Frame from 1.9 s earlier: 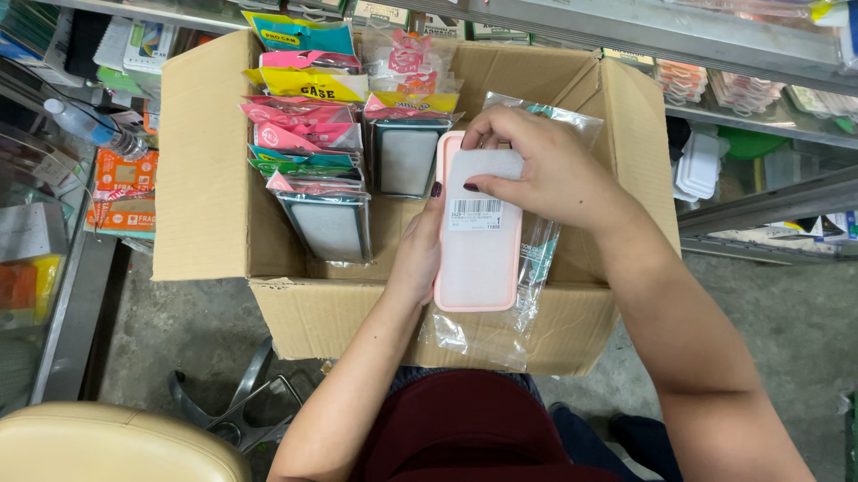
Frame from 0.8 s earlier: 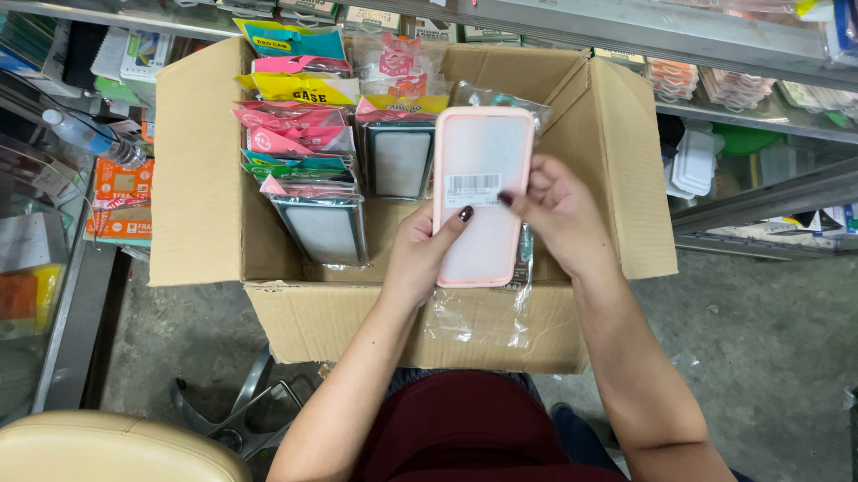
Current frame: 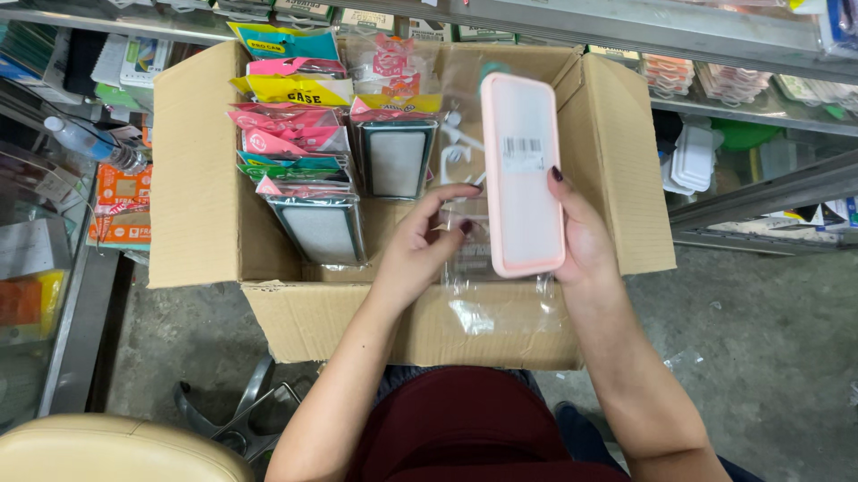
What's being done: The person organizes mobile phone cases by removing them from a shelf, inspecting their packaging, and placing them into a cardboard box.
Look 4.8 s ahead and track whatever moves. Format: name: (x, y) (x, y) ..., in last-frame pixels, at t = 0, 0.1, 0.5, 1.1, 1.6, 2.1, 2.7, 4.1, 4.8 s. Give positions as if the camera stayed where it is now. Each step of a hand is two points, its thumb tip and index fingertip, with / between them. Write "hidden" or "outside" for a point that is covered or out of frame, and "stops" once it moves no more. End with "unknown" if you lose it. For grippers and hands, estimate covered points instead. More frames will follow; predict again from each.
pink phone case with bow pattern: (523, 175) (531, 154) (547, 96) (590, 170) (537, 283) (538, 289) (530, 257) (465, 219) (472, 181)
white insert with barcode label: (524, 175) (532, 154) (548, 96) (594, 170) (537, 283) (538, 289) (530, 257) (465, 219) (472, 184)
clear plastic sleeve with green tab: (491, 194) (488, 174) (490, 163) (446, 123) (444, 113) (442, 119) (463, 117) (412, 118) (458, 121)
left hand: (459, 235)/(472, 196) (473, 256)/(482, 205) (465, 278)/(480, 231) (448, 223)/(448, 201) (462, 205)/(457, 196) (467, 227)/(467, 215) (487, 237)/(484, 224) (416, 181)/(433, 141) (461, 213)/(474, 181)
right hand: (555, 177)/(528, 165) (561, 162)/(537, 150) (579, 112)/(557, 96) (625, 169)/(609, 153) (566, 271)/(548, 267) (563, 275)/(545, 270) (562, 254)/(547, 246) (527, 301)/(535, 260) (506, 290)/(559, 222)

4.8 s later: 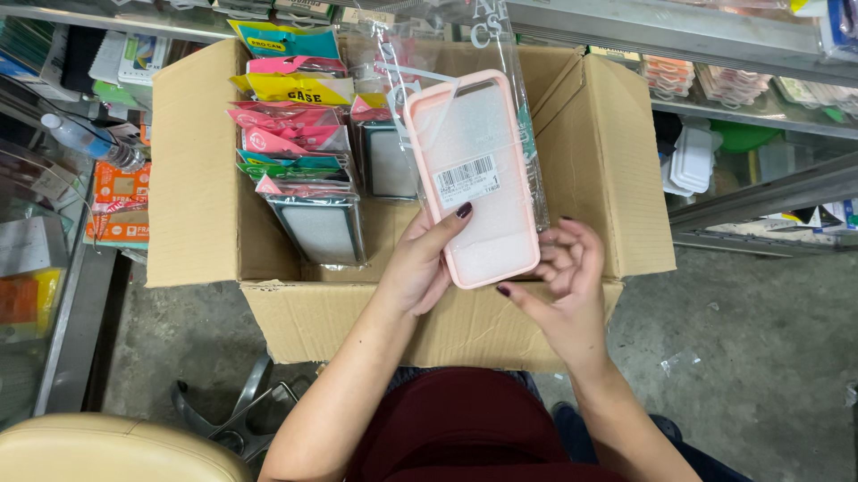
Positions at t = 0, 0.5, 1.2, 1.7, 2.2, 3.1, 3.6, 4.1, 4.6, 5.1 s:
pink phone case with bow pattern: (472, 181) (504, 168) (485, 138) (495, 169) (511, 170) (502, 175) (503, 168) (513, 175) (534, 181) (524, 194)
white insert with barcode label: (472, 183) (504, 171) (485, 141) (495, 170) (511, 171) (502, 178) (503, 171) (513, 177) hidden hidden
clear plastic sleeve with green tab: (459, 120) (500, 137) (485, 145) (495, 155) (512, 152) (502, 158) (503, 149) (516, 154) (541, 165) (529, 175)
left hand: (462, 213)/(474, 181) (489, 244)/(496, 205) (473, 236)/(484, 191) (482, 260)/(469, 179) (490, 272)/(489, 196) (476, 249)/(489, 219) (467, 242)/(484, 212) (480, 255)/(484, 223) (510, 286)/(507, 219) (475, 261)/(473, 228)
right hand: (505, 290)/(559, 222) (504, 274)/(570, 207) (503, 293)/(515, 263) (511, 281)/(513, 274) (507, 254)/(518, 245) (564, 242)/(538, 252) (561, 249)/(538, 225) (529, 259)/(513, 249) (526, 283)/(519, 203) (542, 268)/(526, 219)

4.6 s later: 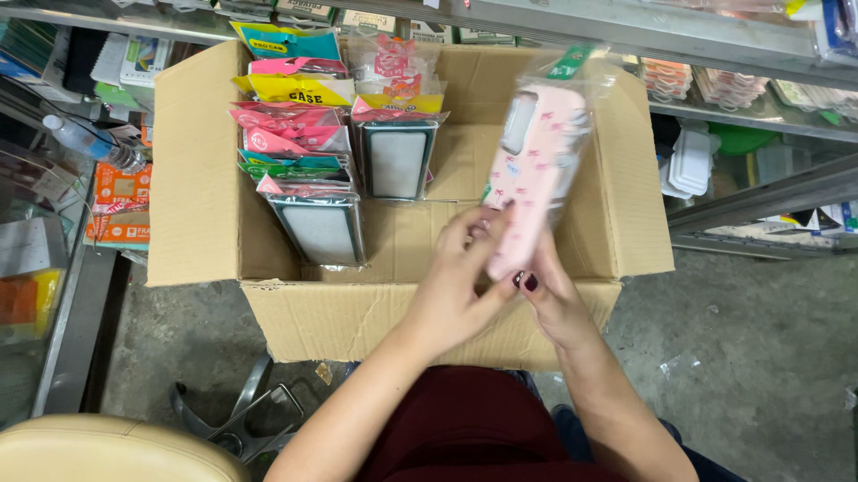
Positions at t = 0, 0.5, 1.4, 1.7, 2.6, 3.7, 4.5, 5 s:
pink phone case with bow pattern: (535, 181) (525, 194) (467, 196) (433, 158) (412, 183) (399, 179) (384, 175) (384, 175)
white insert with barcode label: hidden hidden (467, 200) (431, 161) (409, 182) (398, 178) hidden hidden
clear plastic sleeve with green tab: (542, 165) (530, 176) (456, 179) (430, 143) (413, 176) (403, 169) (383, 166) (383, 166)
left hand: (511, 284)/(508, 217) (477, 261)/(475, 228) (461, 235)/(445, 193) (407, 191)/(408, 166) (380, 140)/(383, 140) (346, 111)/(347, 108) (556, 66)/(562, 49) (649, 18)/outside
right hand: (527, 281)/(520, 203) (543, 268)/(526, 219) (474, 293)/(484, 236) (483, 225)/(498, 160) (429, 216)/(426, 207) (431, 205)/(441, 200) (652, 57)/(646, 68) (704, 28)/(678, 41)

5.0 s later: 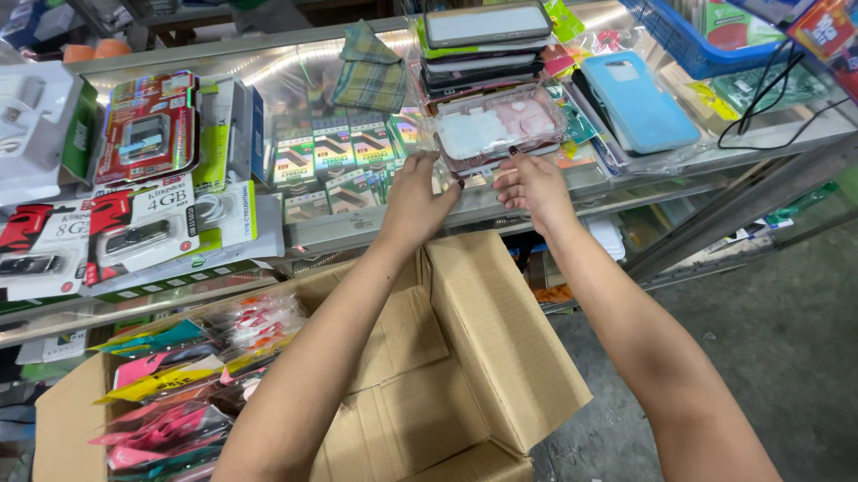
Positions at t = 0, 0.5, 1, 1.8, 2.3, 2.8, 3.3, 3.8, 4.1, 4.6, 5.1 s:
clear panda phone case: (500, 130) (510, 147) (497, 206) outside outside outside outside outside outside outside outside
plain white foam insert: (483, 134) (499, 156) (495, 223) outside outside (308, 474) (284, 476) (281, 480) outside outside outside
clear plastic sleeve with green tab: (503, 131) (510, 151) (499, 210) outside (288, 477) (299, 468) (285, 472) (285, 475) outside outside outside
left hand: (457, 184)/(436, 149) (504, 221)/(500, 193) (495, 333)/(499, 298) (324, 469)/(316, 417) (299, 459)/(337, 412) (324, 458)/(329, 418) (296, 460)/(326, 426) (299, 461)/(325, 425) (309, 479)/(221, 454) outside/(305, 430) (307, 469)/(343, 446)
right hand: (518, 156)/(504, 168) (538, 150)/(519, 147) (525, 212)/(506, 204) (382, 435)/(377, 376) outside/(335, 452) outside/(380, 442) (433, 479)/(362, 459) outside/(352, 464) outside/(380, 458) outside (411, 452)/(401, 441)

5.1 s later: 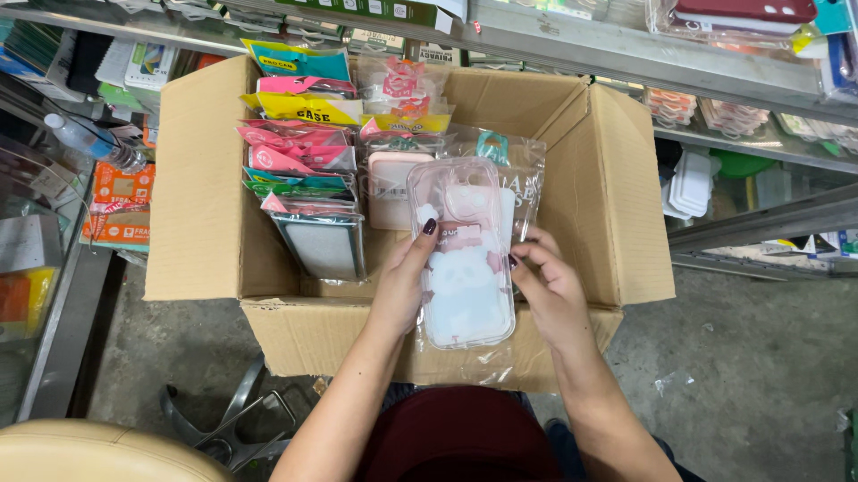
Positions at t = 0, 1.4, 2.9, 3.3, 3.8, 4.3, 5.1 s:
clear panda phone case: (461, 252) (458, 245) (572, 221) (517, 208) (525, 199) (608, 256) (519, 315)
plain white foam insert: (472, 265) (469, 240) (575, 223) (518, 210) (527, 201) (609, 257) (519, 316)
clear plastic sleeve with green tab: (485, 254) (507, 228) (466, 222) (472, 224) (471, 208) (476, 170) (427, 157)
left hand: (429, 230)/(457, 232) (422, 218)/(452, 231) (452, 249)/(440, 204) (464, 284)/(465, 218) (458, 306)/(466, 288) (459, 244)/(451, 239) (464, 258)/(456, 253)
right hand: (512, 264)/(506, 253) (502, 239)/(502, 230) (595, 217)/(565, 198) (547, 212)/(524, 194) (556, 203)/(535, 189) (648, 263)/(635, 224) (544, 307)/(531, 303)

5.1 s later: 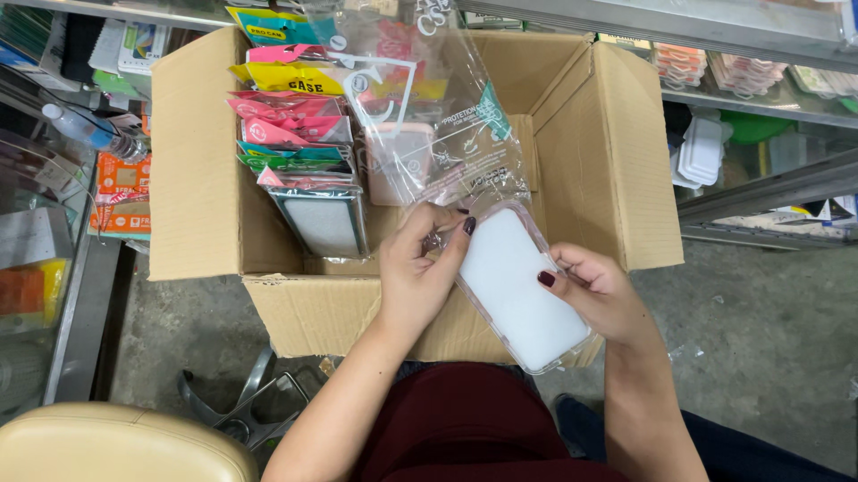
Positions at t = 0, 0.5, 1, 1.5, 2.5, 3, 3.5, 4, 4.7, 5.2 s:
clear panda phone case: (523, 287) (525, 276) (513, 269) (517, 277) (496, 260) (470, 238) (493, 225) (502, 200) (503, 186) (462, 199)
plain white foam insert: (523, 288) (525, 277) (514, 272) (519, 281) (497, 264) (472, 242) (495, 230) (502, 208) (503, 195) (464, 207)
clear plastic sleeve with green tab: (422, 123) (460, 127) (473, 176) (473, 163) (456, 144) (421, 143) (468, 148) (486, 151) (494, 157) (453, 182)
left hand: (464, 228)/(456, 223) (478, 236)/(474, 230) (456, 223)/(388, 150) (480, 236)/(408, 141) (479, 217)/(481, 156) (443, 195)/(447, 143) (483, 237)/(495, 194) (493, 257)/(509, 221) (495, 277)/(513, 247) (414, 181)/(458, 163)
right hand: (548, 278)/(535, 275) (552, 271)/(540, 264) (546, 264)/(532, 253) (546, 272)/(550, 220) (529, 263)/(556, 215) (499, 340)/(523, 287) (494, 323)/(540, 253) (497, 307)/(551, 245) (501, 296)/(527, 257) (493, 299)/(511, 263)

